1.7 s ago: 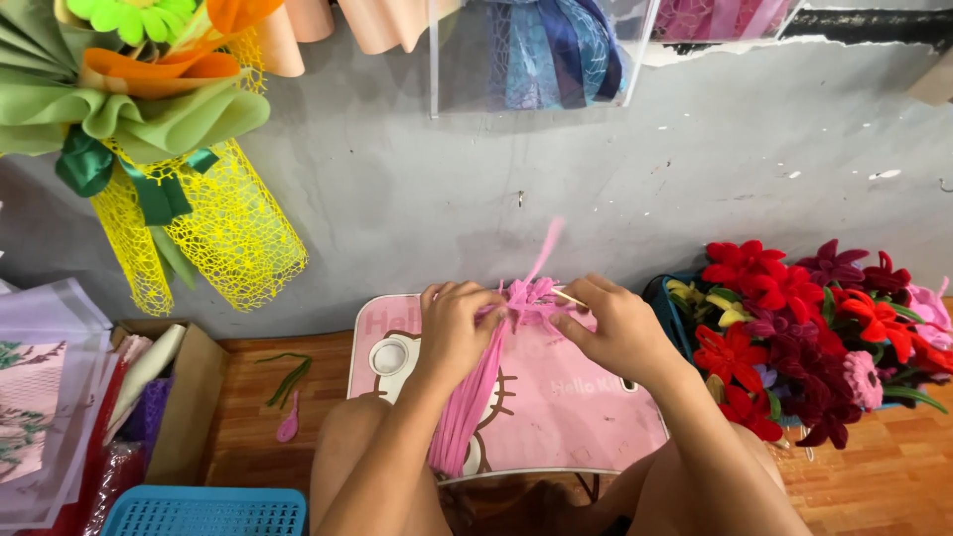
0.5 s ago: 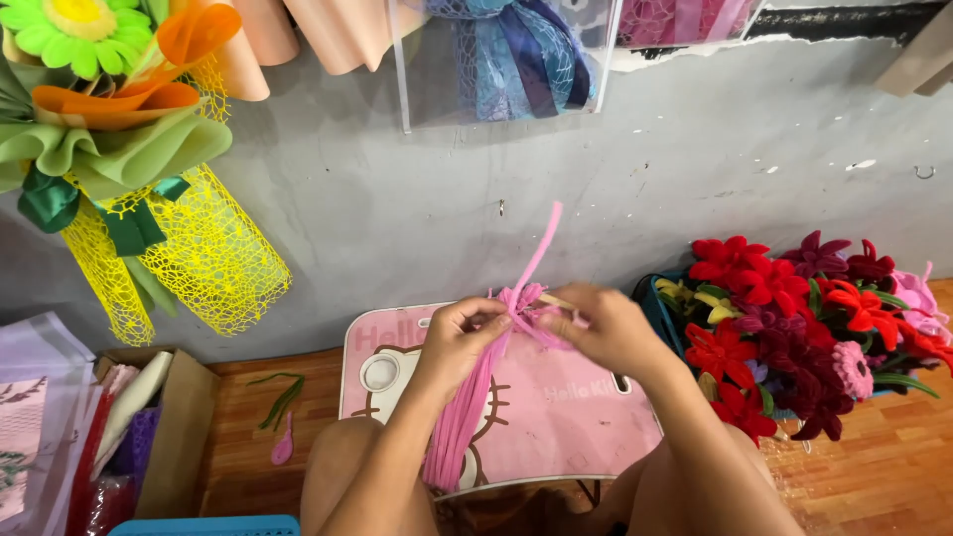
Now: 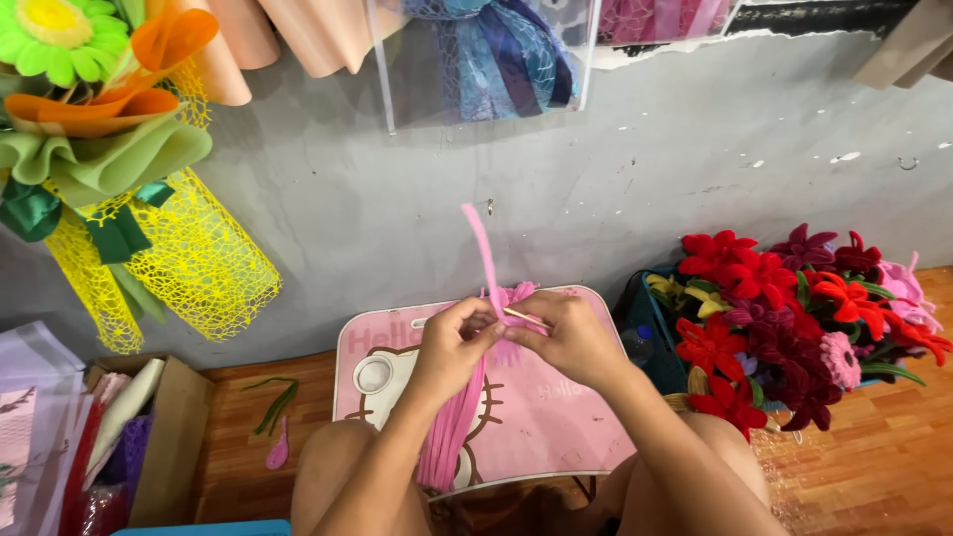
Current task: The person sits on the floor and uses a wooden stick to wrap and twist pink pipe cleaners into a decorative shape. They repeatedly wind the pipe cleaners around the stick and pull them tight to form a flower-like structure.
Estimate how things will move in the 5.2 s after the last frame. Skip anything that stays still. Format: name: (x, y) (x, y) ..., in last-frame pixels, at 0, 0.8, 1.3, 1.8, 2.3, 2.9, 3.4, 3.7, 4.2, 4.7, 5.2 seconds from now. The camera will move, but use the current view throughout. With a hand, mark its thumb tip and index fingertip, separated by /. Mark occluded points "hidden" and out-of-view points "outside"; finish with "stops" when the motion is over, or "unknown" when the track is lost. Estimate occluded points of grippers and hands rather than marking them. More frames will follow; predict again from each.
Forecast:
pink pipe cleaner flower: (503, 316) (504, 325) (561, 292) (528, 316) (491, 314) (462, 308) (459, 308) (459, 309) (458, 311) (432, 304) (438, 278)
thin wooden stick: (533, 320) (541, 315) (610, 267) (562, 294) (574, 300) (583, 283) (581, 282) (583, 287) (579, 286) (519, 324) (497, 340)
left hand: (505, 326)/(504, 316) (441, 283)/(446, 285) (488, 301)/(501, 298) (499, 328)/(495, 285) (480, 308)/(486, 302) (445, 300)/(454, 296) (442, 302)/(454, 299) (441, 302)/(453, 300) (441, 302)/(452, 300) (416, 282)/(419, 283) (426, 289)/(426, 284)
right hand: (505, 334)/(504, 316) (506, 337)/(504, 335) (575, 260)/(572, 278) (538, 313)/(539, 313) (546, 318)/(534, 316) (560, 290)/(557, 289) (562, 293)/(564, 302) (559, 290)/(560, 309) (557, 297)/(558, 310) (527, 325)/(538, 332) (482, 350)/(482, 326)

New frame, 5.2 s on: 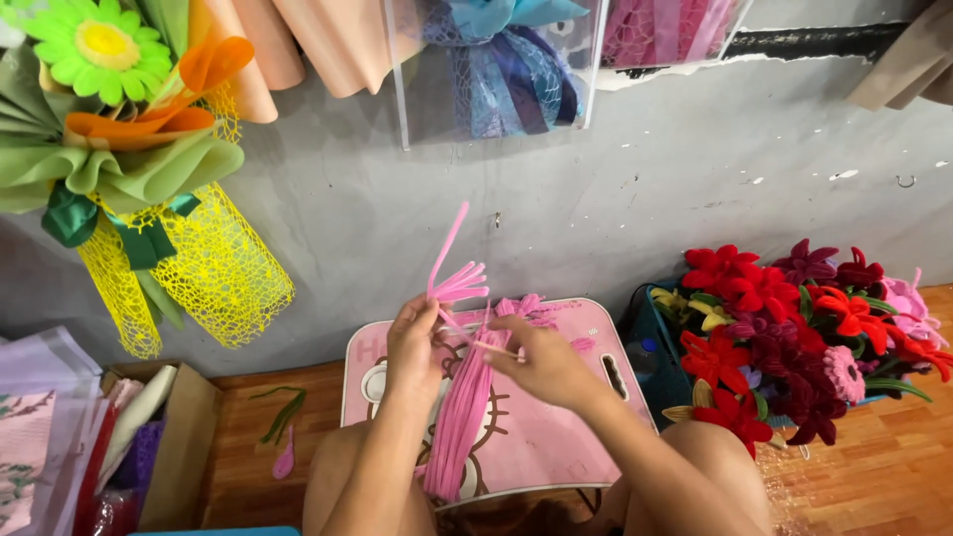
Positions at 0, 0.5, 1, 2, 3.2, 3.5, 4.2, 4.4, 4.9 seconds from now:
pink pipe cleaner flower: (447, 290) (430, 286) (459, 291) (493, 311) (491, 315) (494, 317) (468, 298) (471, 300) (502, 317)
thin wooden stick: (503, 351) (523, 349) (577, 299) (582, 331) (567, 351) (561, 351) (528, 366) (518, 327) (550, 310)
left hand: (435, 301)/(435, 297) (429, 297)/(427, 295) (460, 303)/(455, 293) (486, 322)/(490, 318) (491, 328)/(495, 319) (495, 330)/(498, 324) (468, 306)/(468, 297) (469, 305)/(468, 296) (495, 324)/(497, 319)
right hand: (489, 361)/(489, 338) (508, 362)/(525, 380) (552, 300)/(557, 312) (523, 324)/(535, 328) (521, 347)/(514, 333) (514, 354)/(505, 340) (498, 336)/(502, 373) (502, 329)/(509, 360) (536, 313)/(541, 325)

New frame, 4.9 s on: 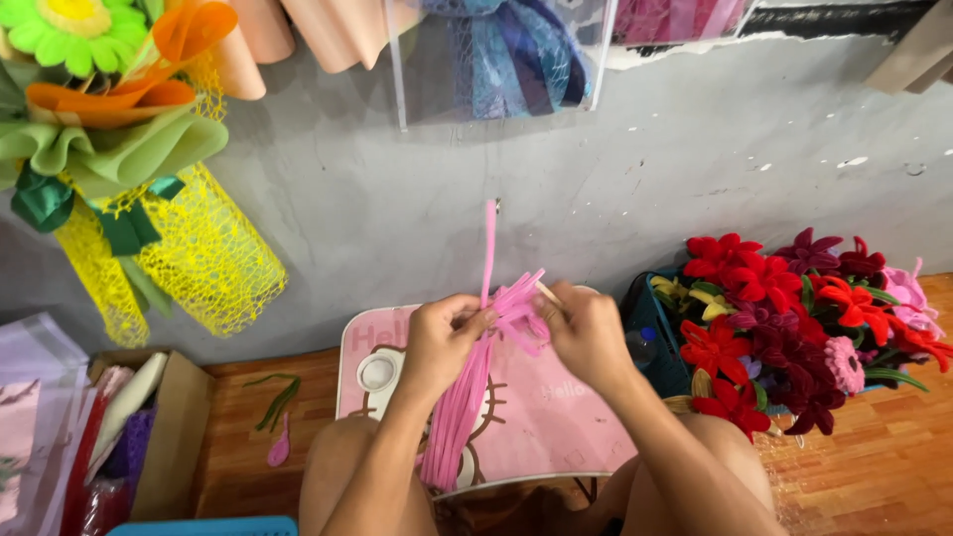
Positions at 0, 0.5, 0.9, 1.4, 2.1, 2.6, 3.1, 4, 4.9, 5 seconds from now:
pink pipe cleaner flower: (503, 305) (497, 313) (493, 308) (463, 294) (473, 289) (511, 309) (518, 327) (489, 307) (474, 300) (475, 301)
thin wooden stick: (552, 298) (552, 333) (557, 334) (545, 348) (552, 309) (570, 299) (560, 299) (547, 299) (508, 329) (504, 331)
left hand: (497, 312)/(498, 307) (496, 322)/(498, 314) (496, 317)/(495, 306) (464, 302)/(460, 290) (471, 296)/(469, 283) (504, 318)/(502, 302) (510, 342)/(510, 333) (481, 308)/(482, 305) (465, 300)/(464, 288) (466, 301)/(465, 289)
right hand: (538, 301)/(543, 314) (513, 337)/(511, 329) (520, 333)/(525, 331) (501, 349)/(511, 334) (527, 323)/(541, 337) (540, 305)/(538, 307) (548, 303)/(555, 305) (541, 308)/(546, 325) (502, 339)/(502, 354) (499, 343)/(503, 358)

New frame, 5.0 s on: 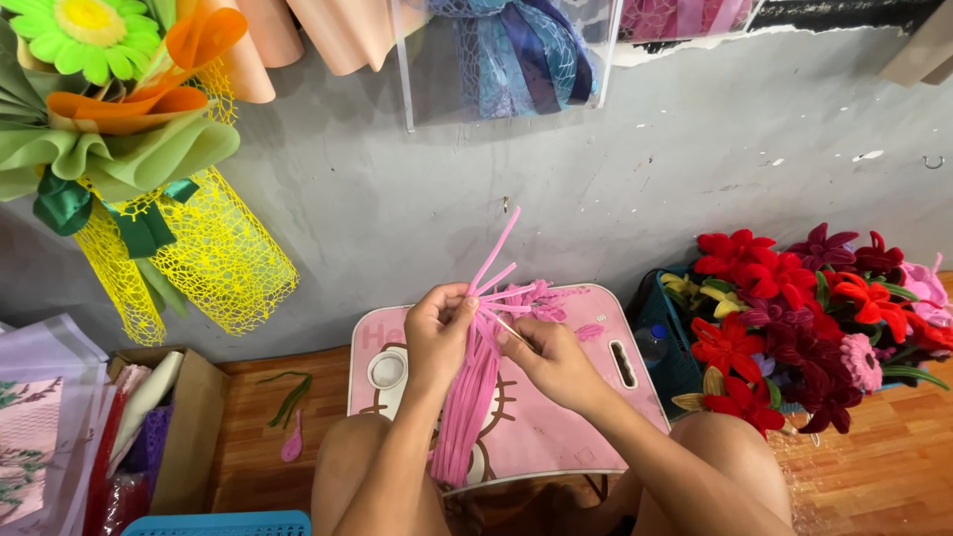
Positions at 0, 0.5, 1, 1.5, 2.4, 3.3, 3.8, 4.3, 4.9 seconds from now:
pink pipe cleaner flower: (481, 299) (473, 288) (449, 283) (419, 280) (417, 283) (477, 296) (468, 291) (451, 283) (456, 277)
thin wooden stick: (511, 329) (544, 303) (588, 258) (534, 282) (514, 279) (523, 310) (528, 329) (540, 249) (529, 244)
left hand: (472, 299)/(471, 288) (470, 296)/(456, 281) (456, 292)/(448, 285) (425, 282)/(408, 280) (422, 283)/(406, 289) (493, 309)/(471, 290) (477, 302)/(462, 294) (466, 286)/(444, 287) (475, 285)/(447, 294)
right hand: (505, 341)/(510, 356) (541, 317)/(533, 332) (582, 278)/(566, 259) (548, 310)/(525, 303) (529, 310)/(510, 321) (535, 372)/(529, 390) (550, 333)/(539, 337) (555, 280)/(540, 282) (548, 281)/(531, 288)

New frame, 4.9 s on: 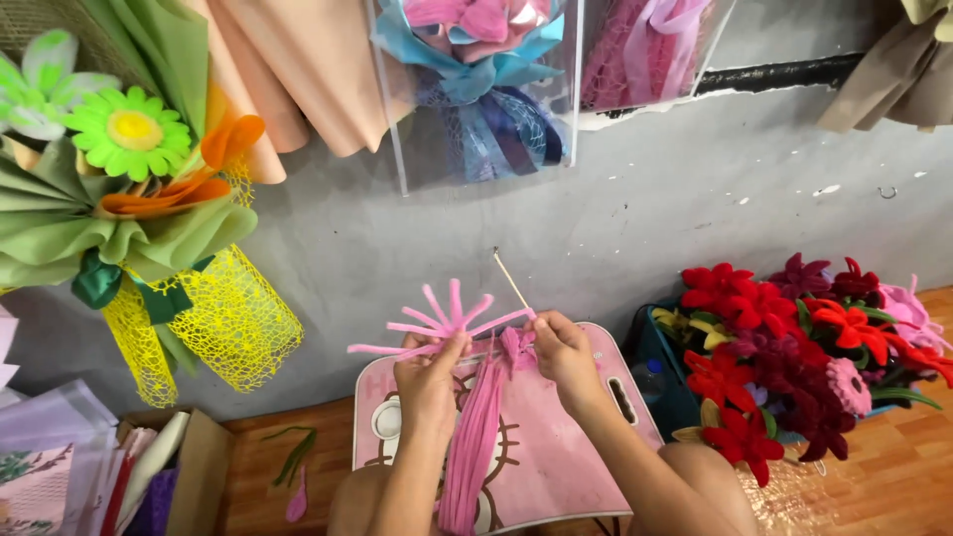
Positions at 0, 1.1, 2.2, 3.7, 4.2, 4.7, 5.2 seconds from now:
pink pipe cleaner flower: (453, 328) (494, 368) (467, 322) (463, 332) (467, 330) (478, 327) (471, 330)
thin wooden stick: (520, 293) (480, 450) (499, 311) (471, 353) (484, 341) (500, 337) (503, 339)
left hand: (470, 335)/(445, 344) (507, 373)/(482, 366) (478, 330)/(468, 324) (473, 332)/(457, 340) (472, 335)/(457, 340) (489, 333)/(497, 327) (487, 330)/(500, 329)
right hand: (539, 326)/(524, 334) (526, 424)/(515, 439) (530, 343)/(529, 359) (503, 370)/(504, 372) (512, 362)/(514, 373) (523, 364)/(526, 383) (523, 366)/(513, 373)

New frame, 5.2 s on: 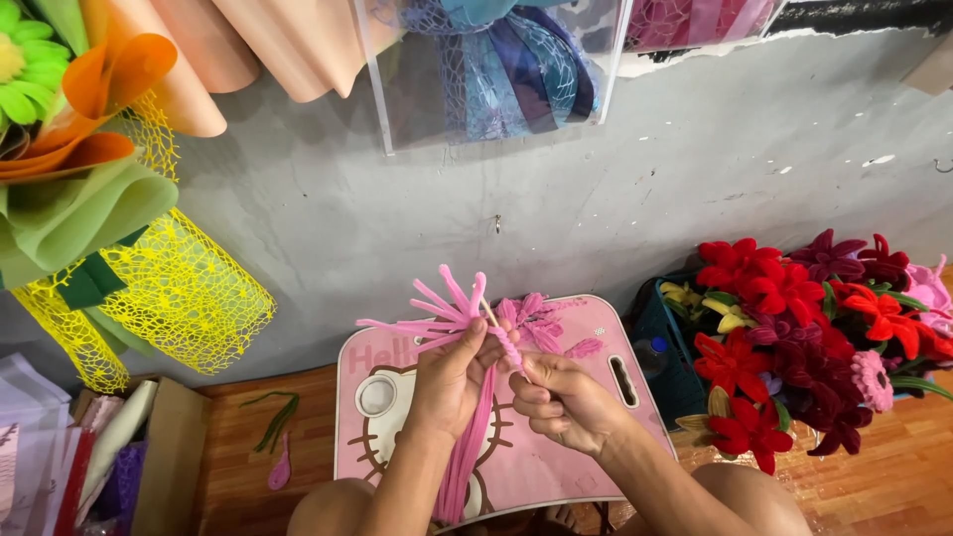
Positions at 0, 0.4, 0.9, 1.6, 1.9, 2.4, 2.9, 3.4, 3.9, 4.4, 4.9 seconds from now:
pink pipe cleaner flower: (463, 320) (455, 317) (467, 314) (453, 317) (485, 320) (469, 318) (445, 323) (476, 320) (499, 333) (513, 317) (496, 328)
thin wooden stick: (500, 331) (493, 328) (503, 330) (488, 327) (510, 331) (491, 331) (481, 343) (501, 338) (508, 314) (529, 327) (496, 313)
left hand: (482, 322)/(498, 321) (476, 317)/(482, 314) (479, 322)/(497, 315) (470, 316)/(473, 315) (498, 338)/(515, 344) (482, 322)/(493, 319) (463, 320)/(467, 320) (494, 323)/(506, 324) (520, 337)/(527, 332) (513, 327)/(501, 314) (491, 328)/(482, 335)
right hand: (523, 364)/(511, 370) (515, 367)/(527, 371) (525, 367)/(519, 377) (507, 359)/(514, 370) (534, 390)/(533, 402) (510, 367)/(512, 386) (496, 361)/(500, 371) (515, 361)/(512, 374) (530, 346)/(530, 367) (535, 334)/(527, 343) (514, 349)/(510, 351)

